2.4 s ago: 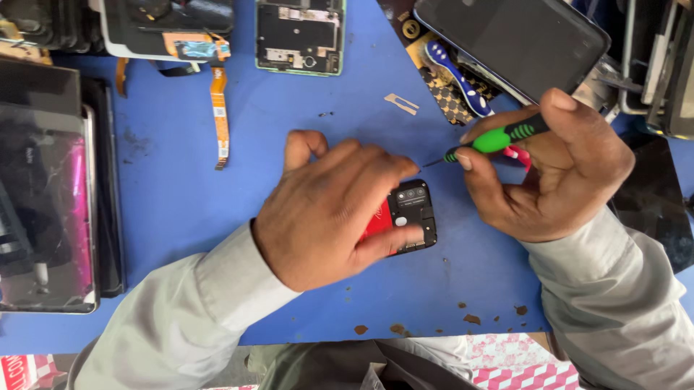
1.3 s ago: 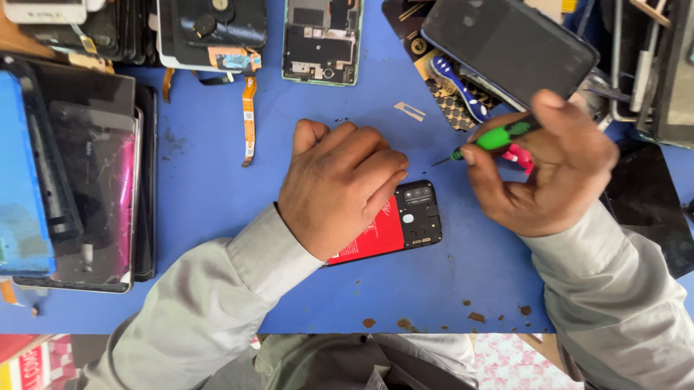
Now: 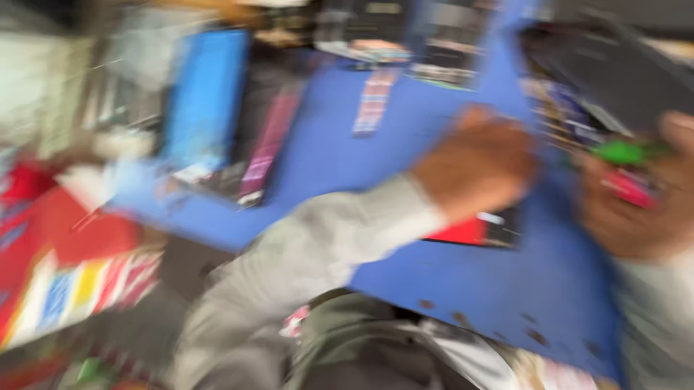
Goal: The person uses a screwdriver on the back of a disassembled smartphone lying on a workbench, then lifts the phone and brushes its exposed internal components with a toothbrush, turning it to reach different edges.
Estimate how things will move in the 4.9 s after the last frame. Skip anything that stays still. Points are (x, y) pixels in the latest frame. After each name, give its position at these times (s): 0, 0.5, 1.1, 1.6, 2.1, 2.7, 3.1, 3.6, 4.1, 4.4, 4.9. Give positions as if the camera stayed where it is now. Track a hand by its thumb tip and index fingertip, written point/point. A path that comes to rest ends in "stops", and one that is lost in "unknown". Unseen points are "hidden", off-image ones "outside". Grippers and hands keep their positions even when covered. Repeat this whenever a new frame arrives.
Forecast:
green and black screwdriver: (620, 153) (652, 154) outside outside outside outside outside outside (662, 166) (608, 170) (602, 198)

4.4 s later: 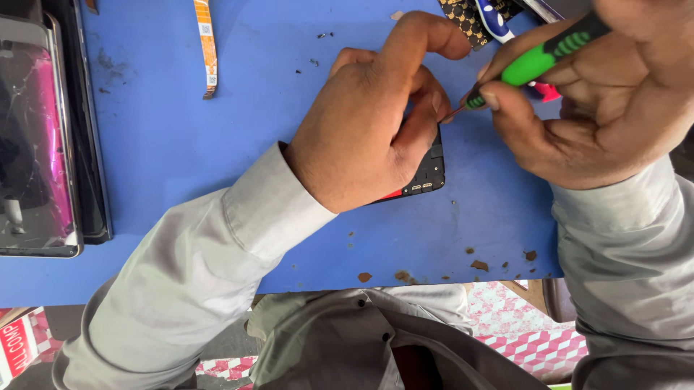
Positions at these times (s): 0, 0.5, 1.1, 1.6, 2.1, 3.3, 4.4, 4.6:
green and black screwdriver: (529, 66) (517, 94) (508, 111) (492, 128) (477, 126) (448, 147) (467, 139) (464, 141)
left hand: (422, 108)/(452, 47) (423, 132)/(469, 74) (426, 146)/(471, 90) (427, 148)/(474, 91) (385, 107)/(434, 60) outside/(330, 32) outside outside
right hand: (499, 82)/(567, 14) (505, 127)/(492, 107) (535, 56)/(477, 120) (509, 116)/(464, 158) (462, 154)/(488, 83) (413, 155)/(448, 126) (450, 138)/(492, 113) (448, 143)/(482, 128)

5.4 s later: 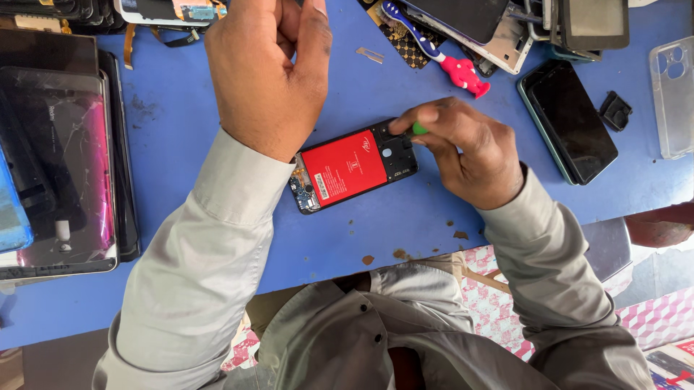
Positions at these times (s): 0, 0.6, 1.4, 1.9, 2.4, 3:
green and black screwdriver: (420, 128) (431, 117) (431, 116) (423, 121) stops
right hand: (413, 136)/(426, 110) (414, 130)/(444, 92) (424, 128)/(445, 89) (422, 125)/(431, 94) (421, 125)/(440, 82) (414, 132)/(433, 92)

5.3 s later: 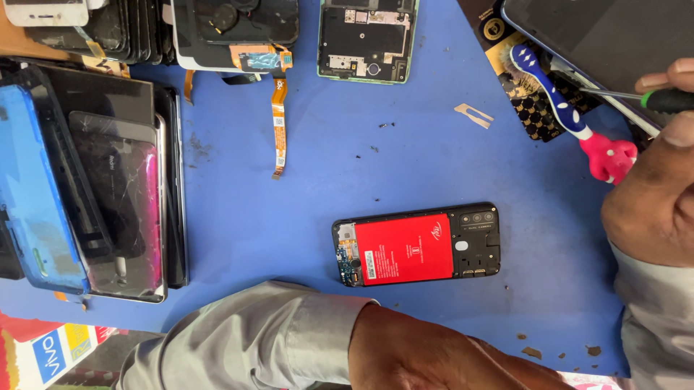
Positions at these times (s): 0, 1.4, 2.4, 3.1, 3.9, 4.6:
green and black screwdriver: (674, 101) outside outside outside outside outside
left hand: outside outside outside outside (475, 388)/outside (475, 213)/(398, 259)
right hand: outside/(654, 117) (667, 109)/outside (677, 99)/outside (661, 108)/(691, 90) (641, 124)/outside outside

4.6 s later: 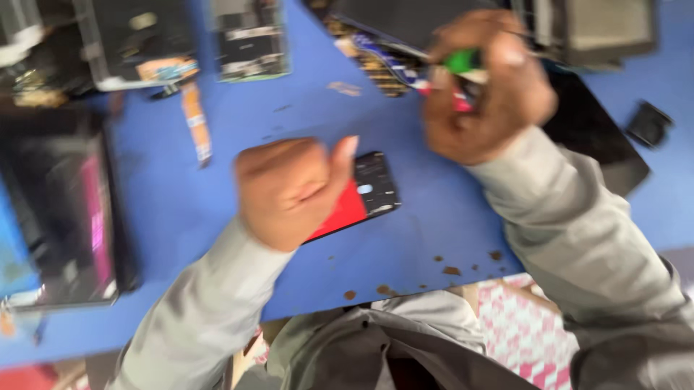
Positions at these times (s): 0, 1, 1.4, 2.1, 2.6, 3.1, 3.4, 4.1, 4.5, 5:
green and black screwdriver: (461, 62) (460, 66) (459, 72) (488, 64) (472, 75) (458, 104) (419, 214) (394, 227) (390, 232) (389, 230)
left hand: (348, 145)/(297, 188) (284, 162)/(276, 170) (281, 179)/(259, 193) (301, 122)/(304, 110) (240, 94)/(304, 126) (192, 112)/(287, 157) (181, 129)/(292, 179) (174, 144)/(302, 191) (182, 137)/(300, 193) (186, 134)/(301, 192)
right hand: (446, 66)/(515, 49) (445, 60)/(496, 32) (440, 70)/(458, 57) (458, 70)/(458, 66) (471, 69)/(464, 72) (449, 107)/(450, 107) (372, 254)/(389, 208) (335, 278)/(364, 230) (328, 284)/(357, 230) (329, 283)/(357, 232)

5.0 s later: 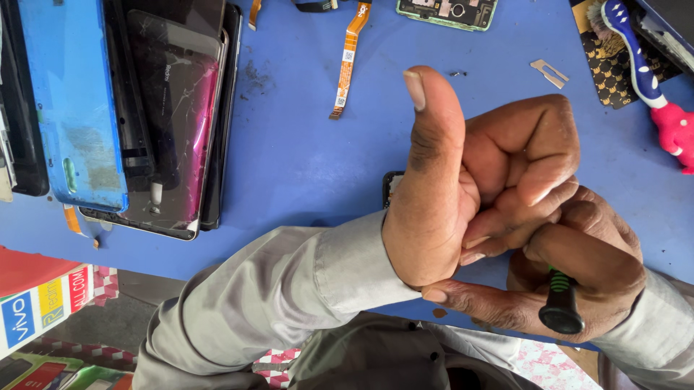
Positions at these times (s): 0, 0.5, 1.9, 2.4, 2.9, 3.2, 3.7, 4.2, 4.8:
green and black screwdriver: (560, 283) (556, 282) (555, 268) (549, 265) (551, 273) (611, 306) outside outside outside
left hand: (387, 86)/(506, 214) (383, 87)/(504, 197) (381, 86)/(509, 199) (391, 112)/(505, 205) (379, 95)/(506, 204) (346, 115)/(561, 173) (338, 88)/outside (337, 114)/(618, 4) (324, 52)/outside
right hand: (449, 309)/(504, 264) (453, 296)/(524, 262) (465, 270)/(539, 265) (472, 264)/(529, 241) (463, 262)/(534, 243) (516, 262)/(580, 252) (656, 185)/(679, 163) outside (690, 214)/outside

